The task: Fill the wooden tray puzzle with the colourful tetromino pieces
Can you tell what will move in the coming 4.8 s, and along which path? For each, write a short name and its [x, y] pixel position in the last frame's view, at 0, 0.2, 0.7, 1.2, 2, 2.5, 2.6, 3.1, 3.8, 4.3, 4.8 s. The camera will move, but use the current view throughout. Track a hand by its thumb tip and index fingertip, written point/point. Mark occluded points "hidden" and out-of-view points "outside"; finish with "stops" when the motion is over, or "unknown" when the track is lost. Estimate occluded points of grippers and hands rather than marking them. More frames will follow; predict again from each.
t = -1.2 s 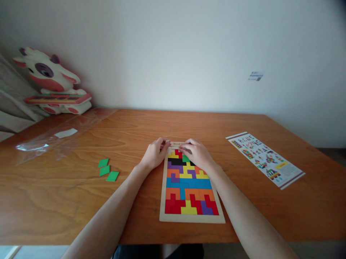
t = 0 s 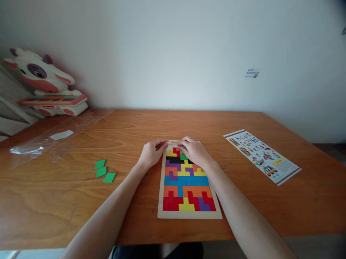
red Z-shaped puzzle piece: [176, 151] [176, 151] [176, 151] [176, 151] [176, 151] [176, 151] [176, 151] [176, 151] [176, 151] [176, 149] [172, 140]
small white puzzle piece: hidden hidden [178, 141] [181, 140] [183, 139] [173, 145] [174, 145] [173, 142] [165, 140] [164, 139] [162, 138]
left hand: [167, 144]/[168, 143] [167, 144]/[168, 143] [169, 146]/[170, 145] [168, 144]/[169, 140] [167, 142]/[166, 139] [170, 146]/[170, 144] [170, 147]/[170, 145] [173, 143]/[174, 142] [169, 140]/[169, 141] [163, 137]/[163, 139] [161, 136]/[161, 138]
right hand: [178, 147]/[177, 147] [179, 145]/[177, 146] [181, 143]/[179, 144] [183, 143]/[182, 144] [185, 144]/[180, 142] [176, 153]/[175, 148] [176, 154]/[174, 148] [175, 145]/[176, 143] [174, 156]/[178, 151] [176, 153]/[178, 149] [171, 142]/[175, 144]

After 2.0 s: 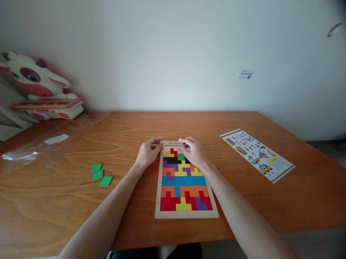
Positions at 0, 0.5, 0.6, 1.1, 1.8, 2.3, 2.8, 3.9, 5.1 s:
red Z-shaped puzzle piece: [174, 152] [174, 152] [174, 152] [174, 152] [173, 152] [173, 150] [169, 141] [168, 143] [177, 141]
small white puzzle piece: [180, 140] [170, 146] [171, 146] [170, 143] [162, 142] [160, 140] [158, 140] [160, 140] [161, 141]
left hand: [164, 144]/[163, 141] [167, 147]/[167, 146] [167, 148]/[167, 146] [170, 145]/[171, 144] [165, 141]/[165, 143] [159, 139]/[160, 141] stops
right hand: [181, 145]/[177, 143] [174, 154]/[172, 149] [173, 155]/[171, 149] [172, 146]/[172, 144] [171, 157]/[175, 152] [173, 154]/[175, 151] [167, 143]/[172, 145] [168, 141]/[169, 139] [177, 144]/[175, 138]

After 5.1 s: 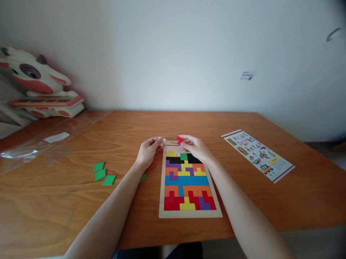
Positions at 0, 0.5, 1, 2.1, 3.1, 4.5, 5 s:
red Z-shaped puzzle piece: [180, 140] [185, 137] [178, 140] [171, 147] [165, 143] [172, 150] [170, 153]
black puzzle piece: [193, 156] [193, 156] [193, 156] [193, 152] [180, 153] [182, 150] [182, 150]
left hand: [163, 139]/[163, 140] [161, 139]/[160, 137] [167, 139]/[168, 141] [173, 147]/[172, 150] [167, 140]/[166, 145] [171, 153]/[172, 150] [170, 154]/[173, 157]
right hand: [180, 144]/[178, 137] [185, 139]/[185, 138] [181, 144]/[179, 141] [189, 156]/[190, 155] [179, 154]/[168, 153] [175, 151]/[173, 149] [174, 153]/[173, 150]

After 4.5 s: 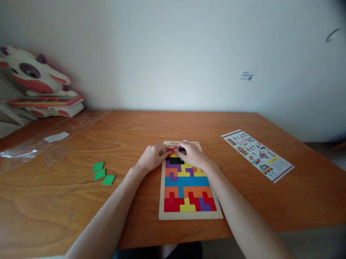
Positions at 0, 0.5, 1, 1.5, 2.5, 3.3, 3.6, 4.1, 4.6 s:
small white puzzle piece: hidden hidden hidden hidden hidden hidden hidden [159, 146] [168, 148]
black puzzle piece: [182, 150] [182, 150] [183, 149] [190, 144] [195, 155] [195, 157] [195, 158] hidden hidden
left hand: [171, 152]/[172, 150] [169, 154]/[172, 157] [168, 155]/[172, 158] [172, 155]/[175, 151] [176, 160]/[175, 152] [176, 160]/[174, 152] [176, 160]/[174, 152] [155, 141]/[161, 136] [167, 145]/[170, 140]
right hand: [175, 151]/[173, 149] [174, 153]/[173, 150] [175, 151]/[175, 147] [185, 144]/[182, 143] [190, 156]/[190, 155] [190, 154]/[188, 152] [195, 153]/[193, 151] [175, 145]/[174, 144] [169, 147]/[172, 146]

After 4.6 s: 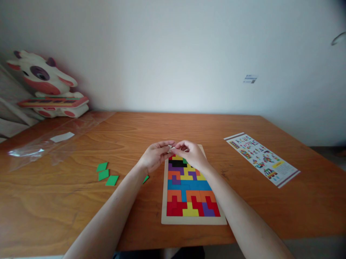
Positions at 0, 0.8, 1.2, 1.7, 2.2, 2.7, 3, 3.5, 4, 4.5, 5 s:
small white puzzle piece: [171, 150] [170, 150] [170, 149] [175, 145] [175, 143] [176, 149] [177, 149] [181, 152] [178, 152] [177, 151] [181, 151]
left hand: [171, 146]/[173, 142] [167, 145]/[167, 148] [168, 145]/[169, 148] [173, 144]/[172, 144] [174, 144]/[172, 143] [174, 154]/[175, 148] [175, 155]/[175, 152] stops
right hand: [173, 149]/[175, 148] [168, 147]/[171, 146] [172, 144]/[171, 145] [179, 146]/[176, 144] [178, 145]/[177, 143] [178, 148]/[174, 148] [180, 148]/[177, 146] [183, 151]/[182, 149] [179, 153]/[178, 152] [180, 153]/[176, 149] [183, 154]/[181, 149]

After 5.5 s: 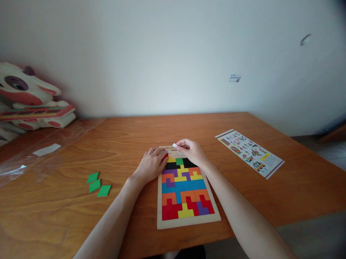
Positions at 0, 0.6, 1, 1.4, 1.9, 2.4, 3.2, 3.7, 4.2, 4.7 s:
small white puzzle piece: [175, 145] [172, 152] [177, 143] [173, 151] [172, 152] [187, 148] [175, 155] [174, 155] hidden hidden
left hand: [167, 158]/[169, 154] [168, 158]/[170, 152] [161, 155]/[164, 149] [162, 156]/[167, 151] [169, 159]/[172, 155] [169, 159]/[172, 157] [169, 159]/[172, 156] [169, 160]/[173, 155] [173, 164]/[176, 162] [173, 164]/[175, 162]
right hand: [176, 147]/[176, 145] [174, 151]/[171, 151] [178, 145]/[175, 140] [174, 150]/[171, 148] [173, 150]/[170, 150] [185, 149]/[185, 148] [176, 155]/[175, 155] [175, 156]/[174, 157] [188, 151]/[189, 150] [180, 155]/[180, 154]

